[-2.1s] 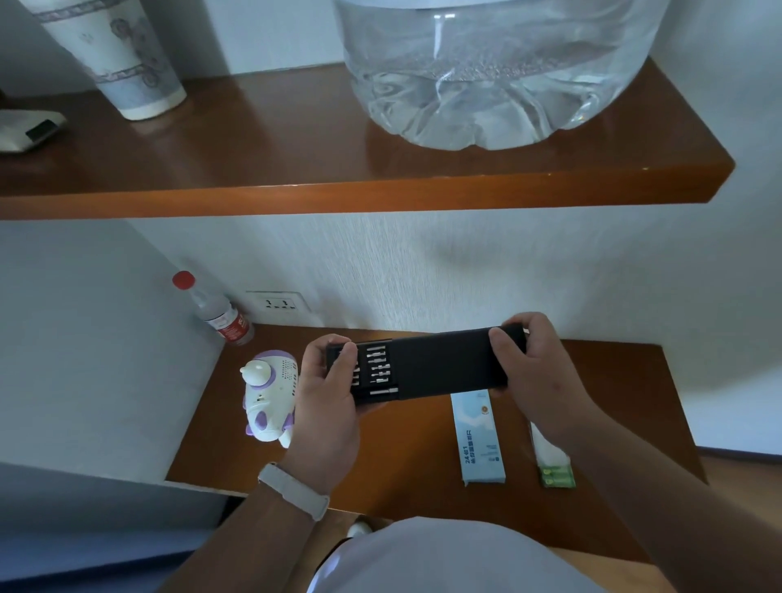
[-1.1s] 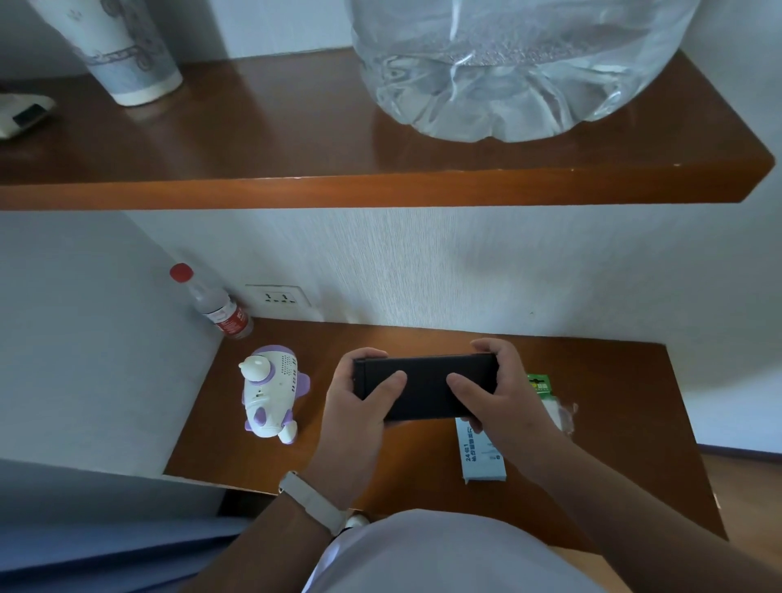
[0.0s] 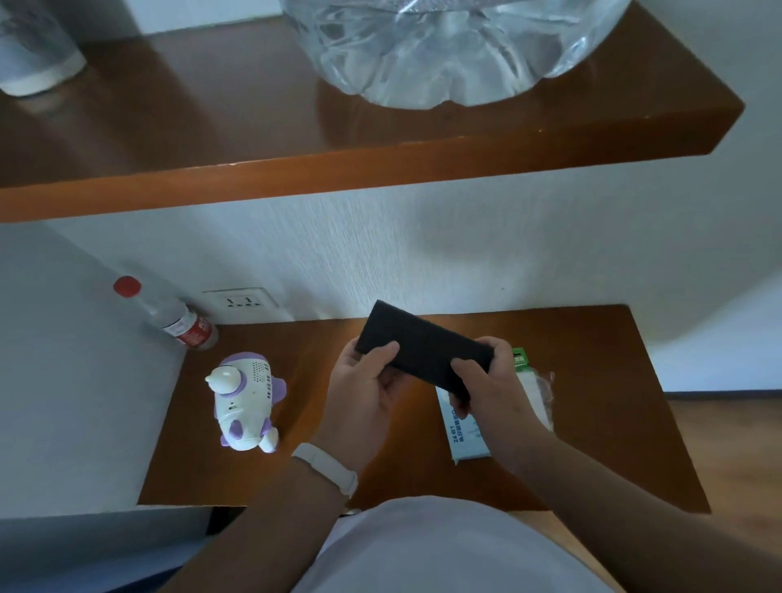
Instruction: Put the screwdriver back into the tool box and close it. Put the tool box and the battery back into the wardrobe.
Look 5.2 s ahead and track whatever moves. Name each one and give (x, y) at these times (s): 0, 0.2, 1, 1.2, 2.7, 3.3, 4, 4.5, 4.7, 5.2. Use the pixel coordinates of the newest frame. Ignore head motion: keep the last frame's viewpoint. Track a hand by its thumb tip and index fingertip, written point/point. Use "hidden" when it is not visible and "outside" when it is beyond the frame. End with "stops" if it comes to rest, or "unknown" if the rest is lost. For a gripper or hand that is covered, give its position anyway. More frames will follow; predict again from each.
black screwdriver tool box: (424, 350) (416, 349) (406, 350) (394, 348) (365, 368) (353, 376) (351, 391) (386, 391) (407, 396) (425, 419)
green and white battery pack: (532, 389) (532, 389) (532, 389) (516, 390) (443, 393) (439, 395) (447, 408) (475, 404) (492, 412) (499, 495)
light blue cardboard box: (461, 424) (461, 424) (461, 424) (461, 424) (461, 424) (461, 424) (458, 422) (471, 413) (480, 410) (522, 463)
left hand: (396, 347)/(390, 330) (417, 349)/(411, 330) (417, 357)/(415, 340) (402, 356)/(398, 335) (373, 376)/(371, 355) (360, 384)/(359, 363) (359, 400)/(356, 377) (393, 398)/(392, 376) (412, 401)/(413, 381) (428, 425)/(440, 402)
right hand: (452, 364)/(459, 347) (441, 372)/(449, 365) (517, 399)/(524, 401) (520, 420)/(550, 408) (448, 433)/(491, 417) (439, 434)/(484, 415) (458, 445)/(474, 421) (474, 435)/(484, 411) (486, 437)/(493, 409) (515, 501)/(536, 463)

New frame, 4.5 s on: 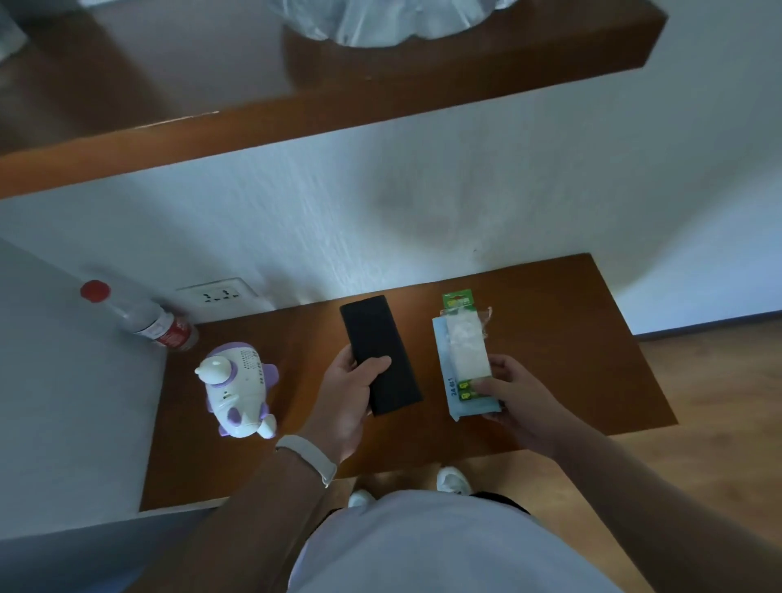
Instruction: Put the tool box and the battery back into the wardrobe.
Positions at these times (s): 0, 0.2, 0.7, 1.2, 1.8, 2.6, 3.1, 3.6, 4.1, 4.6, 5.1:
black screwdriver tool box: (380, 353) (401, 354) (422, 370) (566, 438) outside outside hidden hidden hidden hidden hidden
green and white battery pack: (467, 344) (477, 335) (535, 368) (731, 502) outside hidden hidden hidden hidden hidden hidden
light blue cardboard box: (462, 366) (467, 357) (527, 383) (665, 480) outside outside hidden hidden hidden hidden hidden
left hand: (388, 358)/(384, 339) (406, 358)/(404, 340) (425, 374)/(433, 353) (572, 443)/(584, 419) outside outside unknown
right hand: (467, 385)/(473, 363) (479, 381)/(482, 357) (513, 425)/(527, 394) (689, 563)/(694, 514) outside unknown

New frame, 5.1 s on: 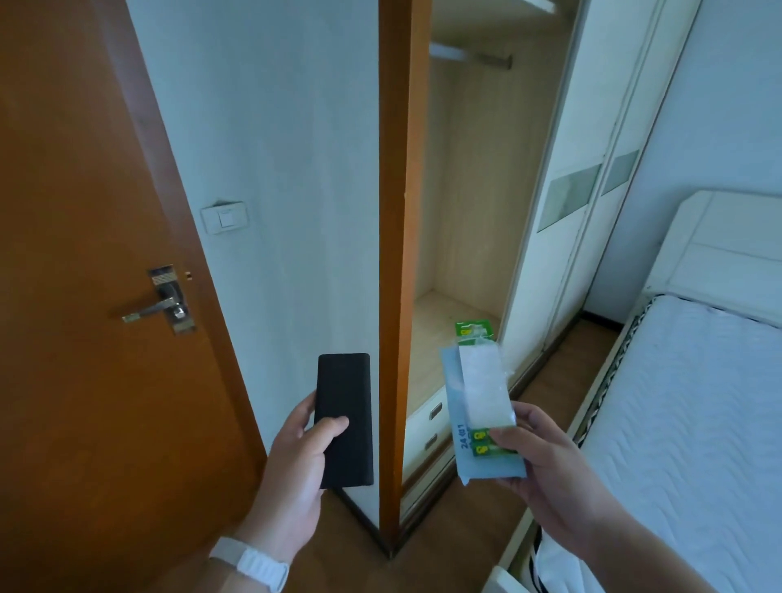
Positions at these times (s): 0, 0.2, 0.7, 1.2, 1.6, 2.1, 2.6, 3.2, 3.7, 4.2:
black screwdriver tool box: (345, 419) (382, 386) (470, 306) (466, 288) (454, 288) (450, 284) (439, 282) (407, 325) (397, 365) (394, 374)
green and white battery pack: (486, 386) (496, 360) (539, 297) (522, 282) (501, 276) (479, 267) (465, 268) (433, 305) (418, 342) (412, 353)
light blue cardboard box: (477, 413) (489, 383) (533, 312) (515, 294) (495, 287) (478, 275) (468, 275) (437, 312) (421, 348) (414, 358)
left hand: (341, 414)/(332, 391) (379, 379)/(372, 361) (471, 305)/(467, 289) (464, 288)/(462, 272) (450, 291)/(450, 271) (448, 286)/(443, 272) (437, 283)/(429, 276) (405, 326)/(399, 322) (396, 365)/(388, 364) (394, 376)/(387, 371)
right hand: (491, 440)/(486, 412) (501, 403)/(494, 385) (543, 322)/(538, 315) (520, 301)/(518, 298) (501, 292)/(501, 290) (484, 277)/(481, 278) (475, 277)/(470, 275) (442, 313)/(439, 311) (427, 351)/(424, 347) (423, 361)/(420, 358)

